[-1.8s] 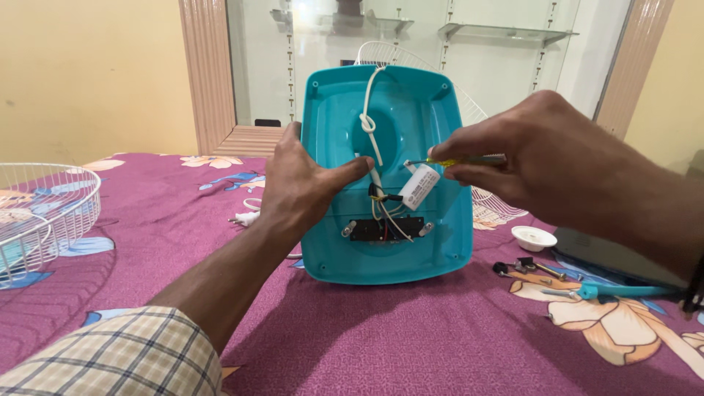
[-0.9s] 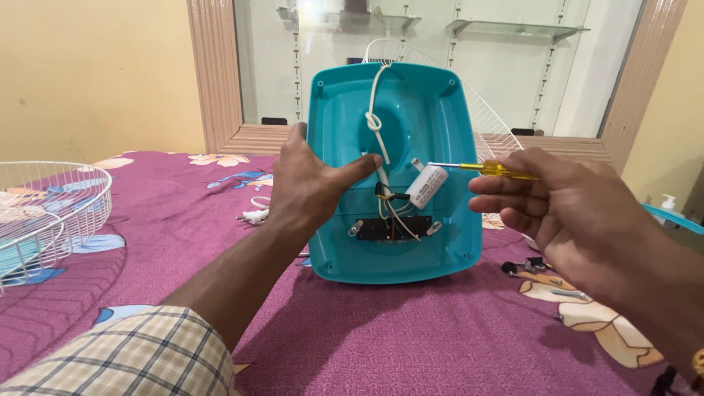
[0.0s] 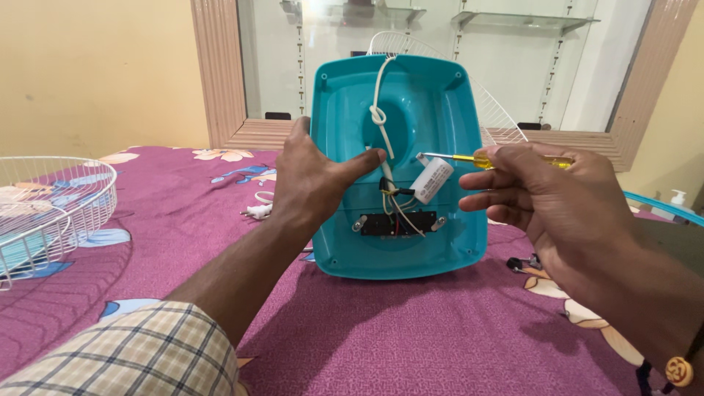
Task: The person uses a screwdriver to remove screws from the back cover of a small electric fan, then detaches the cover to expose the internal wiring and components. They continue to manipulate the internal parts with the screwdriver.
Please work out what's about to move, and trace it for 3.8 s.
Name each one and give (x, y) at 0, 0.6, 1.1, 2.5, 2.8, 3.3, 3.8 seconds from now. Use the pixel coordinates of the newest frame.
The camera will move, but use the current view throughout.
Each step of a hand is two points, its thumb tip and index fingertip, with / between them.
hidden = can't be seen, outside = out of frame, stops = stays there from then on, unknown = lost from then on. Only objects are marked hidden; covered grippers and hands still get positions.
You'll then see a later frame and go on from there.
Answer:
right hand: (498, 154)/(482, 161) (483, 154)/(476, 150) (475, 157)/(467, 150) (483, 155)/(474, 151) (481, 159)/(475, 160) (478, 165)/(471, 163) (472, 153)/(475, 167)

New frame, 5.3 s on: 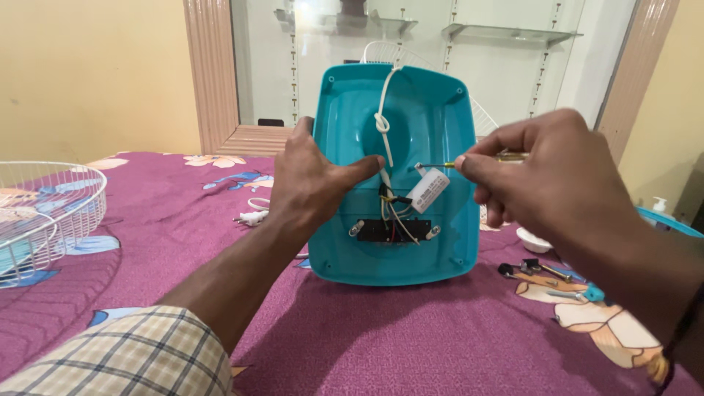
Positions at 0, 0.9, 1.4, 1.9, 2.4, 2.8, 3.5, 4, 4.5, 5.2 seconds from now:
yellow screwdriver: (475, 162) (441, 166) (487, 153) (476, 185) (478, 177) (473, 176) (469, 153) (467, 150) (479, 185) (474, 186)
right hand: (468, 163)/(469, 172) (474, 179)/(451, 172) (501, 152)/(493, 162) (477, 176)/(475, 188) (484, 178)/(478, 187) (473, 171)/(469, 183) (465, 166)/(458, 162) (451, 167)/(444, 150) (491, 173)/(480, 193) (485, 179)/(478, 194)

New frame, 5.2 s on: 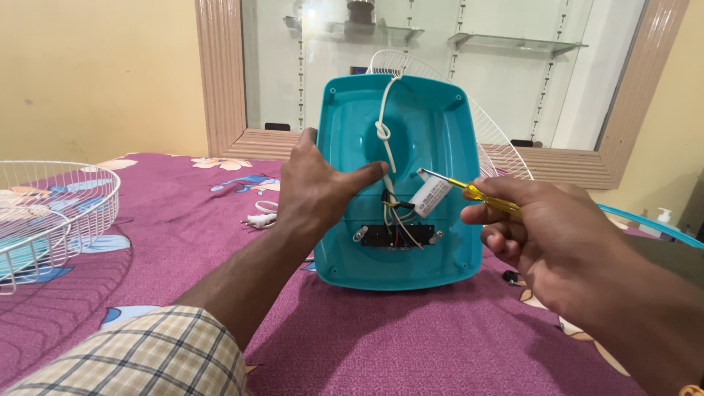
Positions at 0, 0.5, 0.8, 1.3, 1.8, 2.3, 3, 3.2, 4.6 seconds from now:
yellow screwdriver: (475, 194) (468, 177) (464, 165) (466, 157) (488, 193) (473, 197) (466, 180) (461, 174) (486, 202)
right hand: (486, 188)/(479, 202) (477, 175)/(471, 184) (463, 156)/(470, 179) (469, 170)/(458, 155) (500, 177)/(493, 211) (478, 186)/(474, 208) (474, 180)/(468, 193) (473, 174)/(479, 186) (501, 191)/(490, 223)

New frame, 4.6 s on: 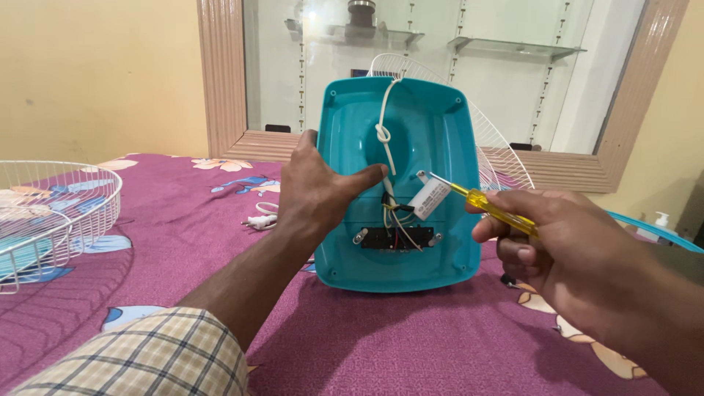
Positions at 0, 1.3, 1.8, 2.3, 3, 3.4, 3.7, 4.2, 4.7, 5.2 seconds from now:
yellow screwdriver: (484, 205) (471, 184) (457, 164) (442, 173) (477, 201) (473, 204) (475, 208) (471, 206) (460, 184) (447, 175)
right hand: (498, 194)/(488, 225) (496, 170)/(491, 197) (475, 160)/(475, 161) (501, 178)/(458, 175) (490, 184)/(481, 209) (483, 191)/(464, 211) (485, 195)/(475, 213) (476, 192)/(453, 215) (464, 175)/(461, 198) (466, 184)/(438, 172)

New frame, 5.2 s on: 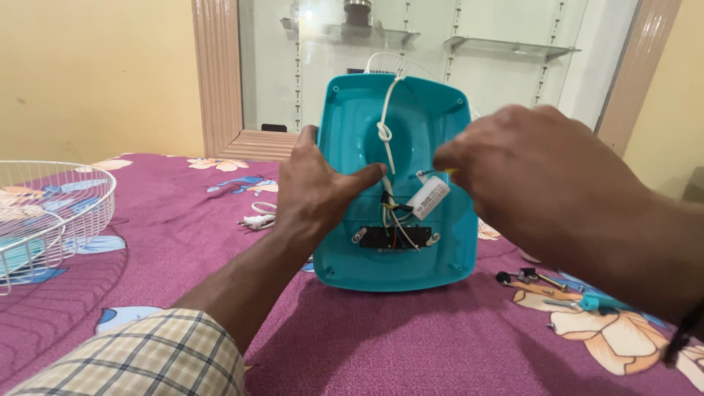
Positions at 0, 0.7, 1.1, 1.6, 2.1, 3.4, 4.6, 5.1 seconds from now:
yellow screwdriver: (444, 171) (482, 202) (472, 204) (466, 182) (462, 158) (468, 189) (465, 206) (471, 170)
right hand: (463, 179)/(436, 168) (491, 185)/(491, 213) (480, 190)/(458, 210) (486, 178)/(483, 197) (459, 171)/(459, 162) (487, 181)/(476, 199) (478, 195)/(456, 208) (477, 160)/(473, 173)

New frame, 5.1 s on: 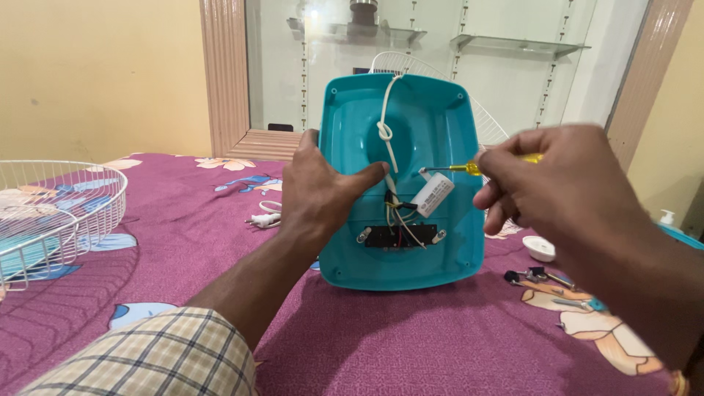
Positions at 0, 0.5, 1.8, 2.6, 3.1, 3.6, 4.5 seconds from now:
yellow screwdriver: (477, 167) (475, 165) (476, 198) (461, 168) (497, 173) (485, 204) (438, 296)
right hand: (484, 158)/(479, 171) (495, 170)/(459, 162) (492, 195)/(482, 206) (469, 181)/(447, 169) (499, 186)/(491, 170) (482, 212)/(482, 204) (446, 309)/(439, 292)

